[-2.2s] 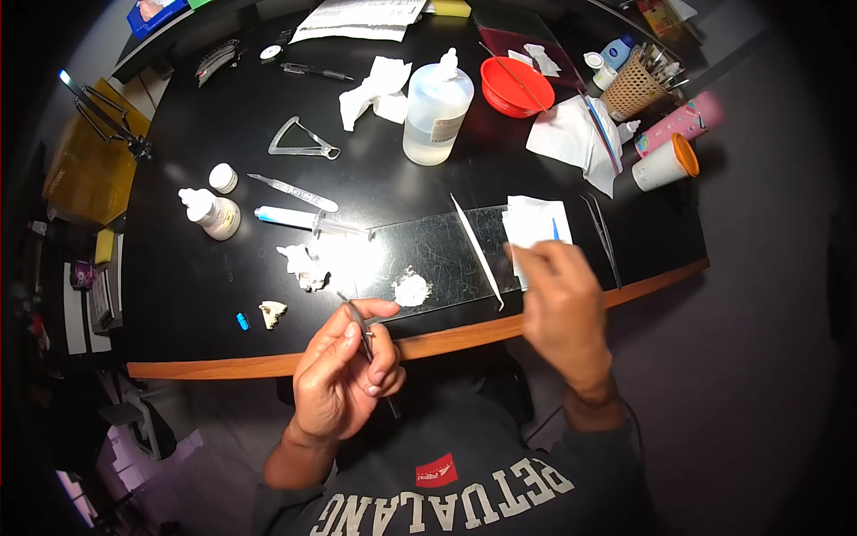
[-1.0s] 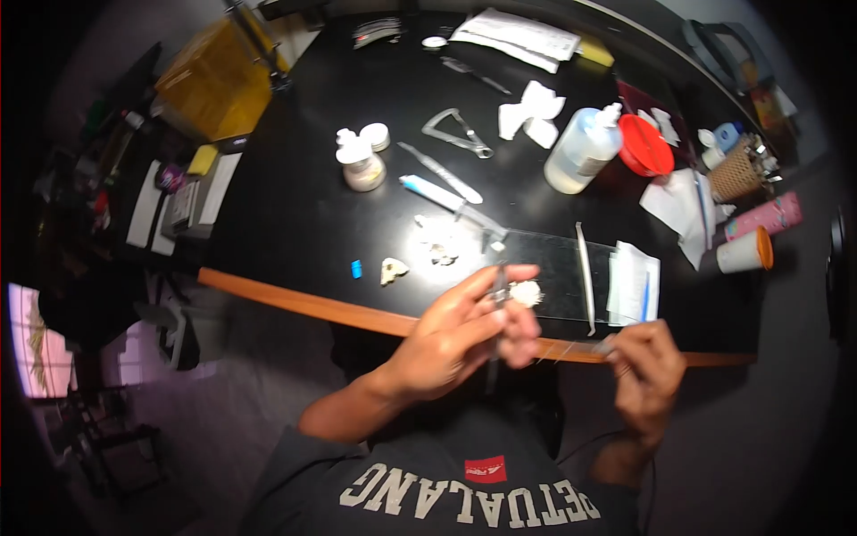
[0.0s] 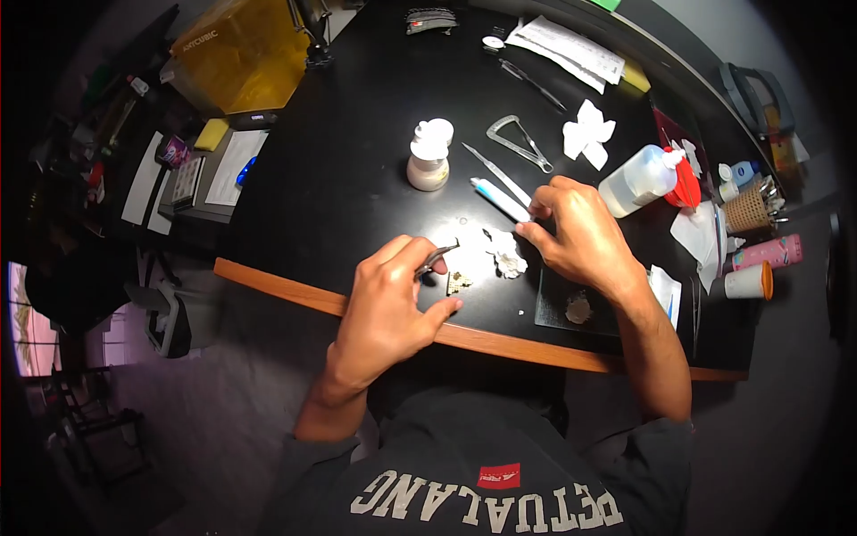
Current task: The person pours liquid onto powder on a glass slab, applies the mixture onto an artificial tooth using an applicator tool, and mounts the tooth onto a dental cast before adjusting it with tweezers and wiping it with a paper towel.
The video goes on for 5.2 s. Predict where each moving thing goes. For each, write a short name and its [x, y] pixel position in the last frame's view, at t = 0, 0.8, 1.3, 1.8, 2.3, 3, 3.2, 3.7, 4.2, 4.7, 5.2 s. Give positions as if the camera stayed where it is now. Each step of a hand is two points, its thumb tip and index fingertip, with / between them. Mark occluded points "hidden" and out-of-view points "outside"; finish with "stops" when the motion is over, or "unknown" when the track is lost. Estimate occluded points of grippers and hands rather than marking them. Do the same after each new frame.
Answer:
curved metal locking tweezers: [423, 268] [439, 256] [440, 254] [440, 255] [439, 256] [420, 280] [448, 306] [564, 297] [516, 318] stops
plastic syringe with blue end: [516, 212] [520, 302] [517, 303] [516, 302] [514, 301] [542, 234] stops
small plaster dental cast: [458, 281] [457, 279] [457, 279] [458, 278] [458, 279] [465, 273] [465, 276] [465, 281] [479, 321] stops
white artificial tooth: hidden hidden hidden hidden hidden [414, 234] [423, 271] [559, 253] [482, 299] stops
left hand: [456, 303]/[437, 274] [459, 287]/[450, 259] [459, 286]/[447, 258] [460, 286]/[446, 258] [462, 287]/[446, 258] [418, 268]/[448, 262] [453, 301]/[481, 274] [464, 296]/[451, 236] [472, 333]/[478, 241] stops
right hand: [526, 224]/[544, 213] [526, 317]/[539, 301] [524, 320]/[537, 304] [526, 320]/[537, 304] [527, 319]/[538, 306] [476, 312]/[483, 301] [448, 350]/[452, 330] [553, 316]/[536, 305] [517, 327]/[517, 322] stops

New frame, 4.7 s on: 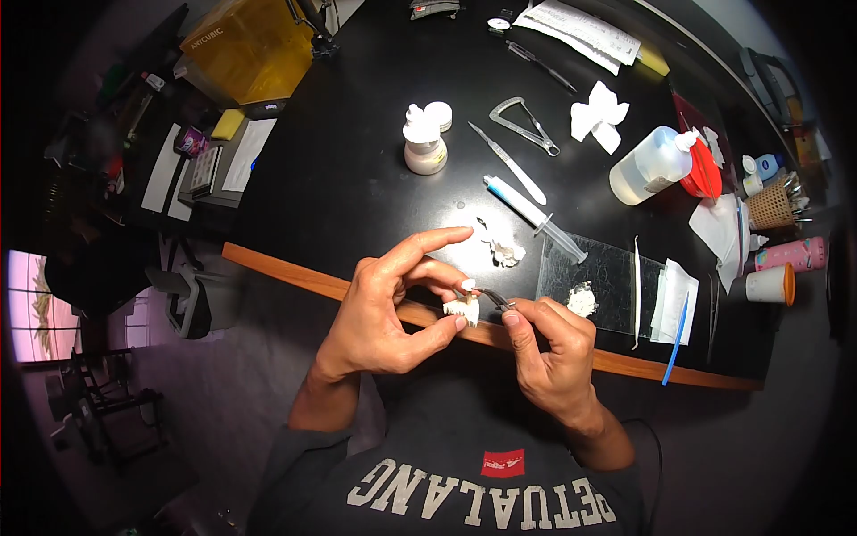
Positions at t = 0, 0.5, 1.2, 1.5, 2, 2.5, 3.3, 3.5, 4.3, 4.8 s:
curved metal locking tweezers: [505, 307] [504, 308] [504, 313] [501, 311] [501, 310] [503, 307] [504, 310] [502, 309] [501, 310] [490, 290]
small plaster dental cast: [462, 308] [460, 308] [459, 312] [459, 312] [462, 310] [466, 310] [465, 311] [466, 311] [464, 308] [406, 280]
white artificial tooth: [469, 284] [467, 287] [465, 292] [464, 291] [465, 287] [466, 288] [464, 291] [465, 292] [465, 290] [394, 260]
left hand: [455, 321]/[466, 231] [453, 323]/[464, 231] [455, 328]/[457, 236] [456, 326]/[457, 238] [458, 325]/[454, 237] [459, 326]/[456, 241] [460, 327]/[454, 238] [458, 328]/[454, 238] [458, 326]/[454, 235] [401, 293]/[379, 208]

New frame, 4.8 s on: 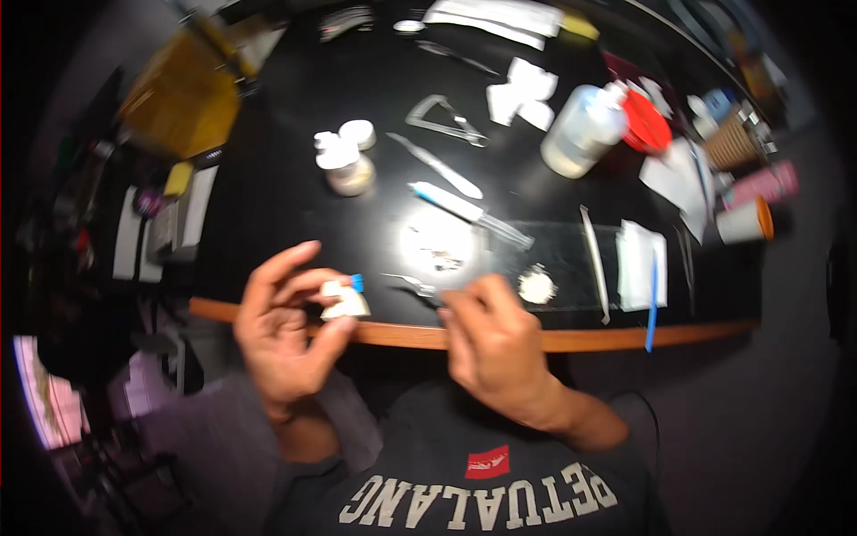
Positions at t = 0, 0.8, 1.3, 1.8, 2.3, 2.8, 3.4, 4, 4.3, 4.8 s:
curved metal locking tweezers: [434, 296] [406, 270] stops
small plaster dental cast: [347, 304] [474, 307] [476, 304] [489, 313] stops
white artificial tooth: [331, 288] [462, 293] [463, 291] [478, 305] stops
white double-ended applicator tool: [596, 264] [597, 263] [610, 311] [588, 335] [581, 330] [581, 334] [580, 335] [549, 344] stops
left hand: [345, 318]/[306, 242] [470, 323]/[440, 228] [473, 321]/[438, 234] [482, 328]/[459, 253] [486, 327]/[465, 251] [485, 322]/[464, 251] unknown
right hand: [449, 319]/[449, 305] [601, 269]/[610, 268] [612, 333]/[607, 319] [583, 344]/[586, 333] [572, 342]/[575, 328] [573, 343]/[574, 328] [579, 346]/[575, 326] [542, 354]/[545, 342] stops

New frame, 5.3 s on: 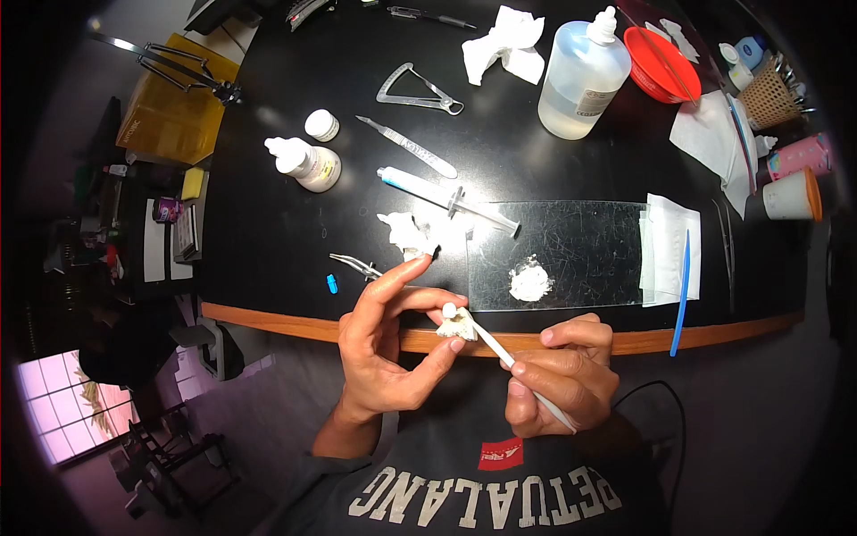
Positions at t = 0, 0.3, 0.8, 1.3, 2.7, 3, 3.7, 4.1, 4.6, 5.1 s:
white double-ended applicator tool: [520, 368] [519, 371] [520, 369] [520, 369] [517, 369] [518, 369] [519, 371] [518, 374] [547, 355] [568, 354]
right hand: [516, 374]/[512, 371] [516, 374]/[511, 369] [518, 372]/[514, 369] [520, 371]/[513, 367] [518, 374]/[510, 371] [522, 374]/[511, 371] [521, 374]/[510, 372] [518, 377]/[511, 376] [543, 361]/[543, 352] [559, 355]/[559, 343]

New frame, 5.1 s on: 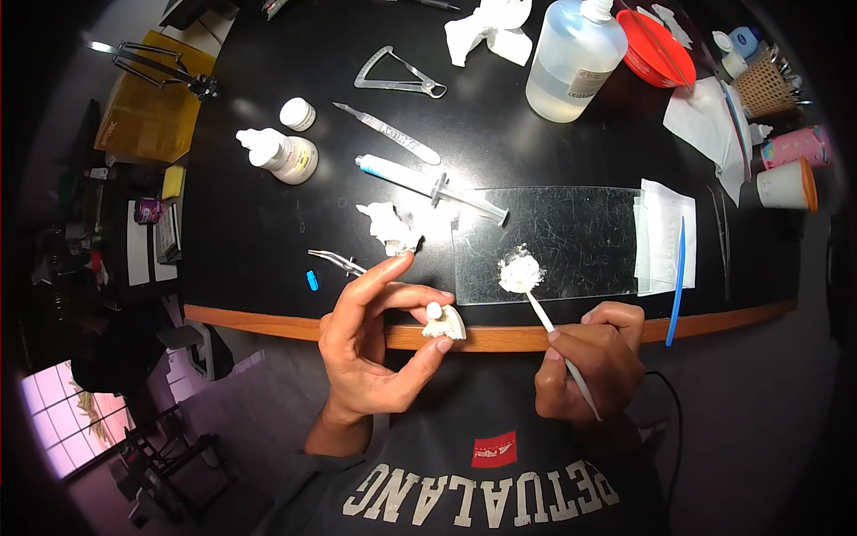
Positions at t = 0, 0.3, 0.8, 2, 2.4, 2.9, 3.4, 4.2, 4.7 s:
white double-ended applicator tool: [562, 348] [532, 368] [509, 371] [509, 366] [508, 367] [509, 369] [525, 357] [569, 346] [565, 347]
right hand: [553, 349]/[554, 338] [527, 371]/[526, 367] [494, 382]/[499, 372] [494, 377]/[498, 368] [495, 376]/[499, 371] [501, 376]/[500, 376] [519, 363]/[521, 360] [558, 345]/[559, 331] [559, 348]/[557, 336]

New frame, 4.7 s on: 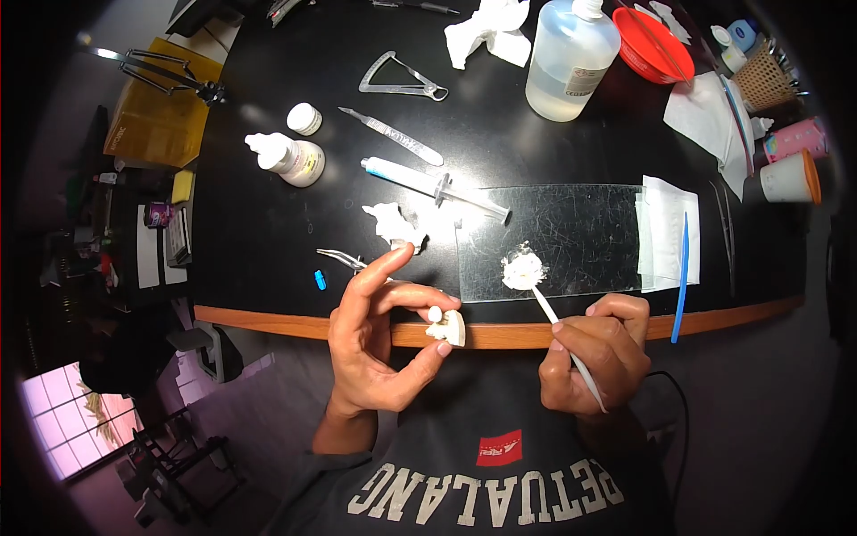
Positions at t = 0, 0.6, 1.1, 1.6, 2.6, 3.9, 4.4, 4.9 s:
white double-ended applicator tool: [568, 343] [513, 371] [510, 370] [511, 367] [512, 373] [579, 337] [521, 375] [508, 373]
right hand: [562, 344]/[560, 332] [498, 377]/[501, 374] [497, 376]/[500, 373] [499, 373]/[498, 368] [500, 377]/[500, 374] [569, 336]/[566, 319] [515, 374]/[513, 371] [500, 377]/[499, 373]

